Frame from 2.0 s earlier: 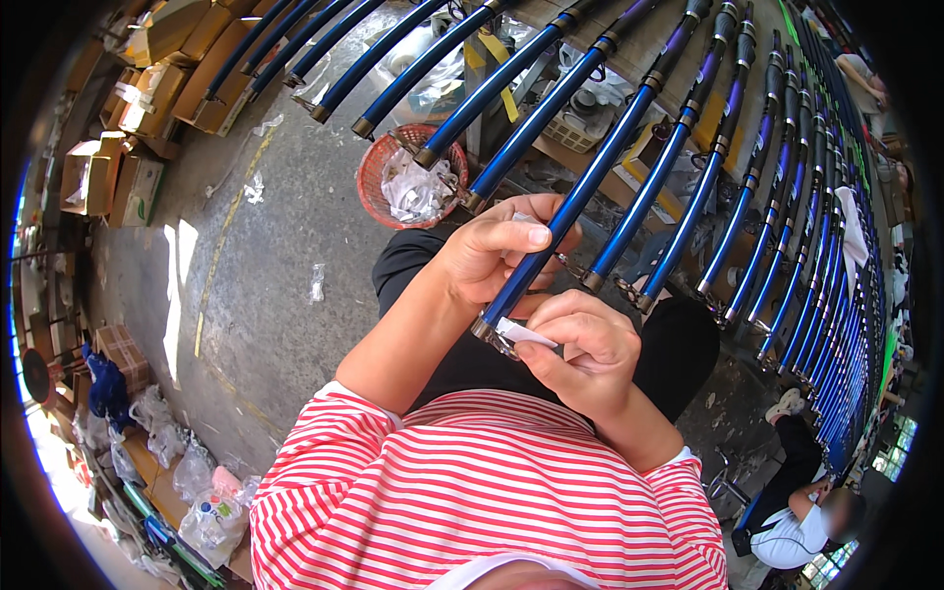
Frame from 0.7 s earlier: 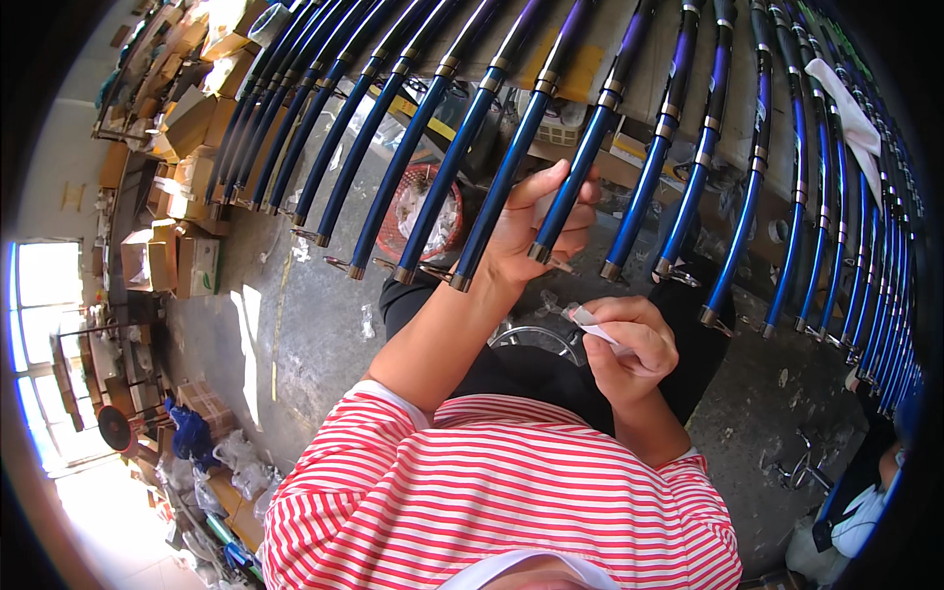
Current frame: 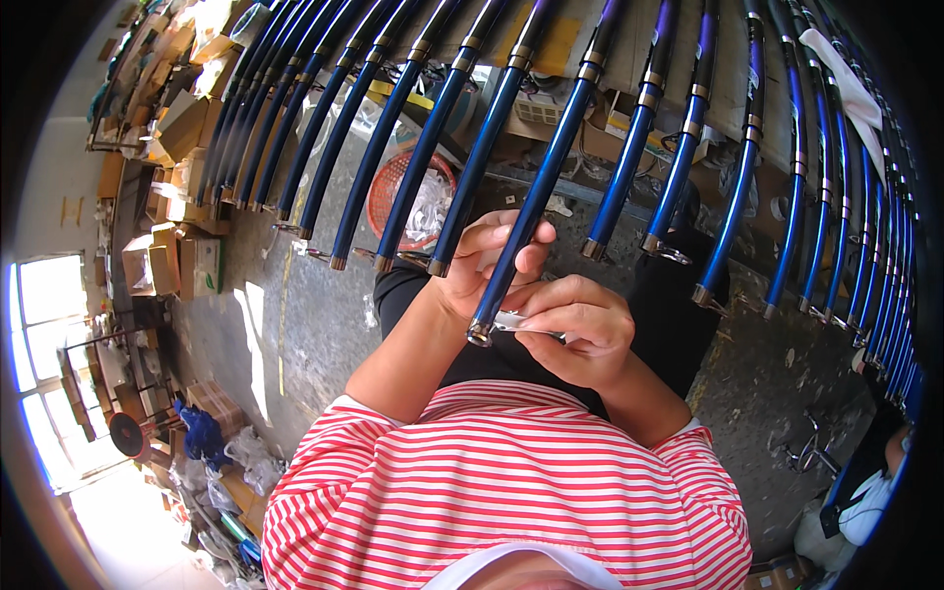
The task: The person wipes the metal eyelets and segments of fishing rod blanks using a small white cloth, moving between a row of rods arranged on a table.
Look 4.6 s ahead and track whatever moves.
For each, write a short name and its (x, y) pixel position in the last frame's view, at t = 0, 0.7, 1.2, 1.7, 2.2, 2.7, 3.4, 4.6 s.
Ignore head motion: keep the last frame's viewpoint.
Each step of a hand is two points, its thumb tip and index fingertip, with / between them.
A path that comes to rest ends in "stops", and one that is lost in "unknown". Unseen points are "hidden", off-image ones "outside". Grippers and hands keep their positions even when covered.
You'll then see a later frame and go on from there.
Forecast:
small white wiping cloth: (516, 323) (517, 329) (511, 334) (511, 332) (519, 331) (614, 336) (603, 341) (566, 352)
folded wad of white wipes: (488, 260) (491, 247) (494, 236) (515, 227) (534, 218) (550, 212) (553, 270) (563, 245)
blue telescopic fishing rod: (590, 71) (589, 73) (584, 73) (574, 75) (563, 76) (590, 72) stops
left hand: (497, 226)/(546, 233) (497, 239)/(534, 239) (498, 248)/(537, 247) (493, 262)/(539, 242) (496, 256)/(531, 256) (530, 160)/(581, 171) (563, 239)/(623, 236) (568, 272)/(588, 267)
right hand: (520, 331)/(527, 323) (521, 338)/(528, 330) (517, 342)/(524, 334) (518, 343)/(526, 335) (524, 339)/(530, 333) (595, 341)/(610, 336) (599, 348)/(613, 344) (570, 360)/(582, 350)

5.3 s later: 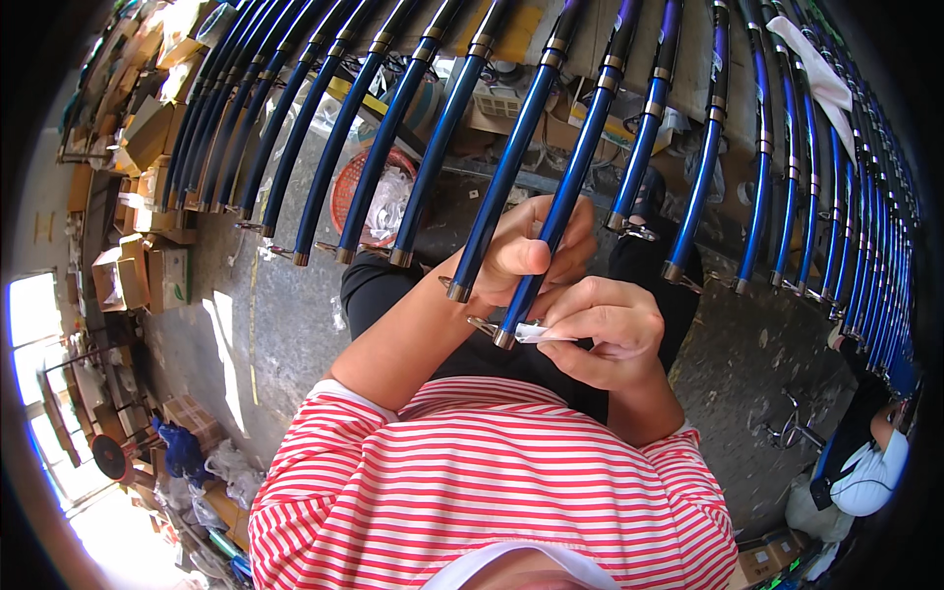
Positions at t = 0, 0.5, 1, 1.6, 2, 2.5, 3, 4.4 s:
small white wiping cloth: (537, 333) (645, 322) (631, 317) (617, 330) (650, 337) (723, 344) (654, 347) (648, 347)
folded wad of white wipes: (561, 209) (578, 199) (582, 214) (587, 237) hidden hidden hidden hidden
blue telescopic fishing rod: (661, 77) (660, 80) (683, 89) (682, 90) (669, 84) stops
left hand: (537, 254)/(559, 245) (573, 144)/(606, 175) (587, 222)/(636, 221) (589, 248)/(636, 253) (589, 185)/(629, 200) (665, 188)/(699, 205) (637, 254)/(672, 261) (677, 272)/(654, 260)
right hand: (540, 341)/(550, 332) (632, 324)/(647, 325) (618, 322)/(634, 315) (611, 336)/(624, 328) (638, 340)/(652, 332) (713, 346)/(721, 339) (655, 354)/(664, 347) (650, 355)/(660, 345)

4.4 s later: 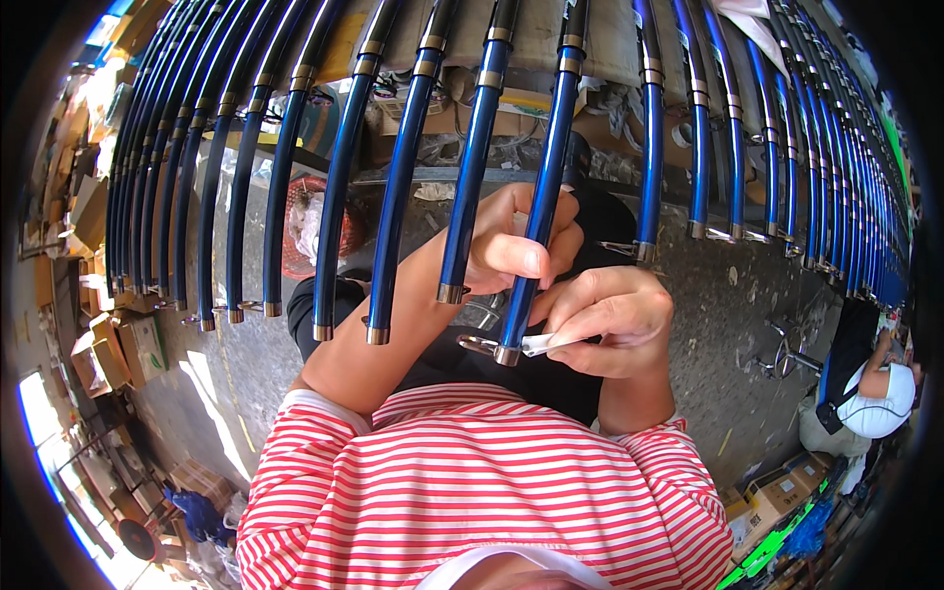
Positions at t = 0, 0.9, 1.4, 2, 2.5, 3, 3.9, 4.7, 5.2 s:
small white wiping cloth: (546, 344) (583, 311) hidden hidden hidden hidden hidden hidden hidden
left hand: (538, 261)/(533, 245) (469, 250)/(463, 283) (402, 276)/(405, 289) (409, 280)/(425, 277) (469, 257)/(494, 262) (518, 282)/(521, 290) (520, 288)/(519, 288) (512, 295)/(511, 297) (522, 295)/(520, 291)
right hand: (552, 351)/(557, 340) (574, 322)/(571, 317) (308, 251)/(311, 237) (404, 297)/(404, 288) (480, 289)/(478, 286) (529, 279)/(525, 280) (531, 284)/(533, 282) (521, 293)/(523, 289) (530, 299)/(534, 297)

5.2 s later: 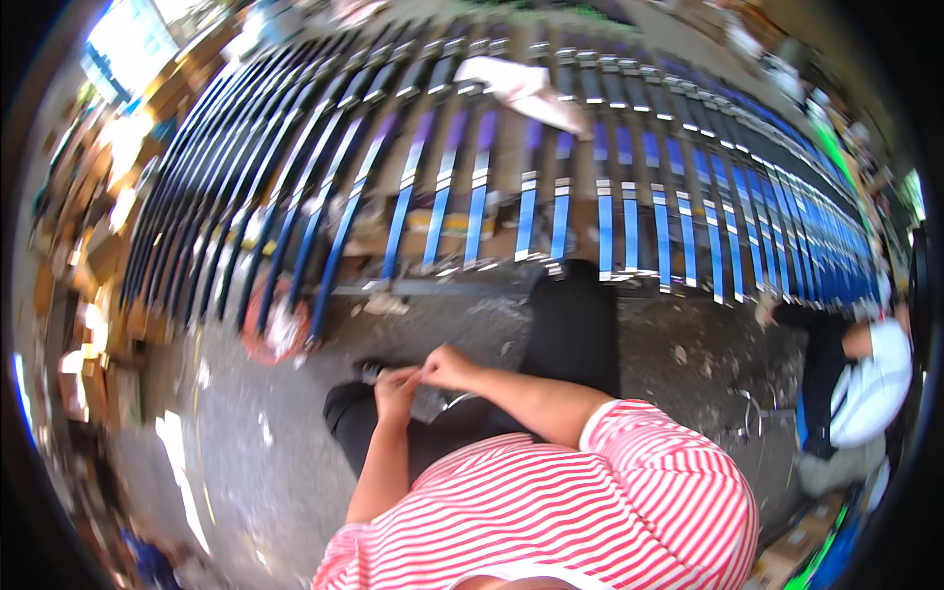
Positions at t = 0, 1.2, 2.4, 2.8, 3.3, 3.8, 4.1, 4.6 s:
folded wad of white wipes: hidden (379, 285) (385, 291) (386, 292) (385, 280) (384, 268) stops
left hand: (417, 373)/(417, 370) (366, 255)/(397, 255) (381, 269)/(422, 248) (382, 268)/(420, 251) (382, 272)/(419, 257) (390, 273)/(409, 270) (391, 272)/(409, 262) (390, 266)/(416, 271)
right hand: (422, 375)/(428, 375) (402, 348)/(408, 340) (415, 332)/(426, 325) (415, 335)/(424, 327) stops

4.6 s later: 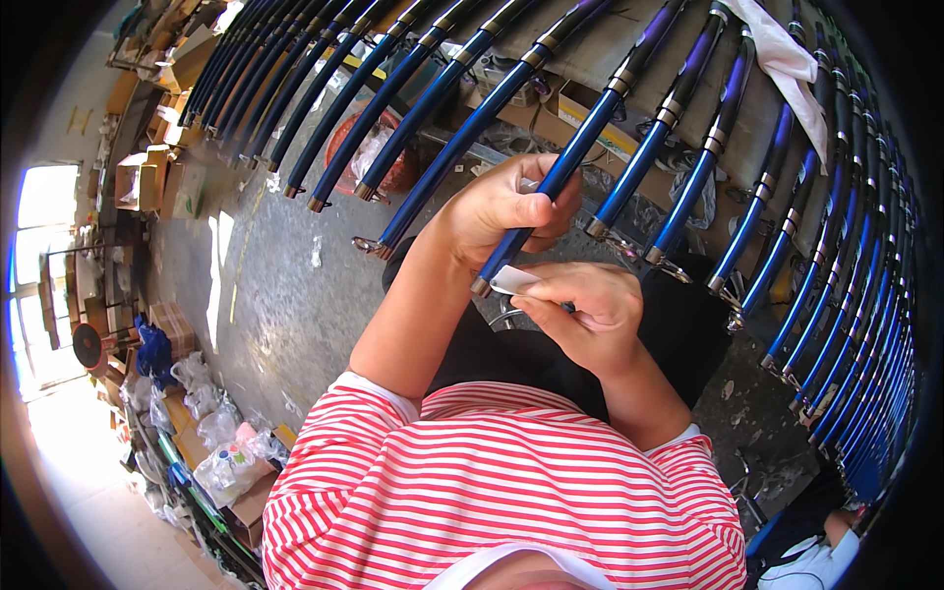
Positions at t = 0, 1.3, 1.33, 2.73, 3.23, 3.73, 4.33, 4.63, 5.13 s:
small white wiping cloth: (513, 280) (581, 301) (580, 301) (570, 312) (572, 314) (592, 311) (650, 307) (629, 312) (622, 317)
folded wad of white wipes: (528, 186) (562, 233) (561, 234) (572, 207) hidden hidden hidden hidden hidden
blue telescopic fishing rod: (665, 117) (683, 120) (682, 120) (686, 122) (693, 125) (686, 122) (668, 114) stops
left hand: (537, 199)/(564, 207) (576, 206)/(633, 205) (576, 207)/(633, 205) (584, 220)/(625, 215) (605, 231)/(610, 216) (580, 182)/(617, 206) (636, 201)/(682, 220) (631, 226)/(678, 237) (628, 233)/(668, 239)
right hand: (520, 298)/(533, 291) (581, 319)/(597, 316) (581, 320)/(597, 316) (571, 328)/(588, 327) (572, 331)/(590, 330) (593, 327)/(610, 327) (638, 320)/(654, 319) (626, 325)/(644, 326) (616, 333)/(636, 332)

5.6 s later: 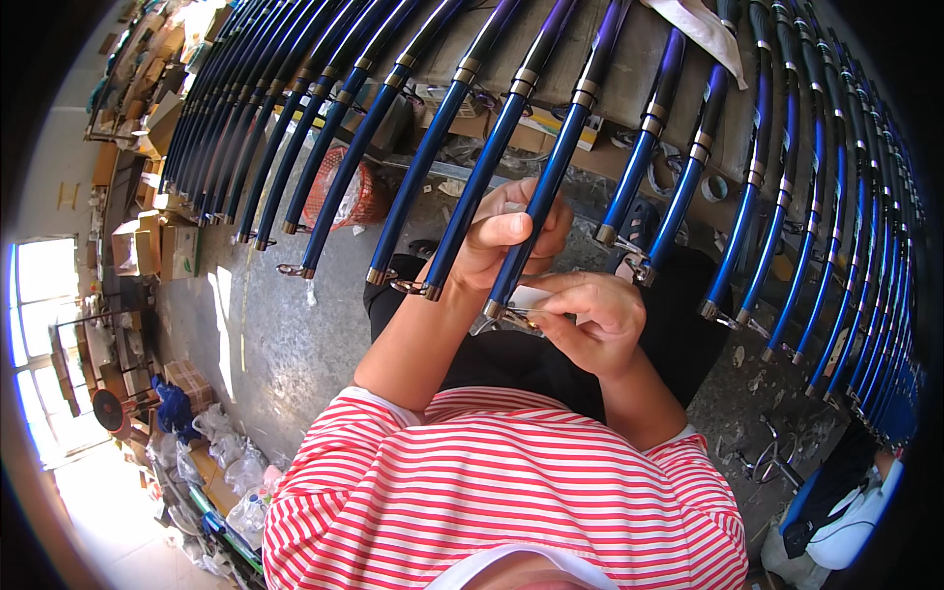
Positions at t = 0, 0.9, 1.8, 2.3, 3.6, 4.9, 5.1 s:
small white wiping cloth: (528, 298) (602, 313) (574, 316) (569, 320) (590, 314) (621, 324) (620, 326)
folded wad of white wipes: hidden (588, 191) (571, 213) (560, 227) hidden hidden (622, 228)
left hand: (517, 220)/(548, 224) (590, 140)/(630, 170) (559, 230)/(609, 235) (566, 243)/(599, 241) (559, 190)/(585, 243) (620, 237)/(660, 242) (630, 243)/(651, 243)
right hand: (531, 316)/(547, 309) (592, 325)/(612, 327) (574, 328)/(594, 329) (568, 334)/(587, 331) (582, 329)/(602, 325) (618, 335)/(638, 334) (616, 336)/(636, 335)

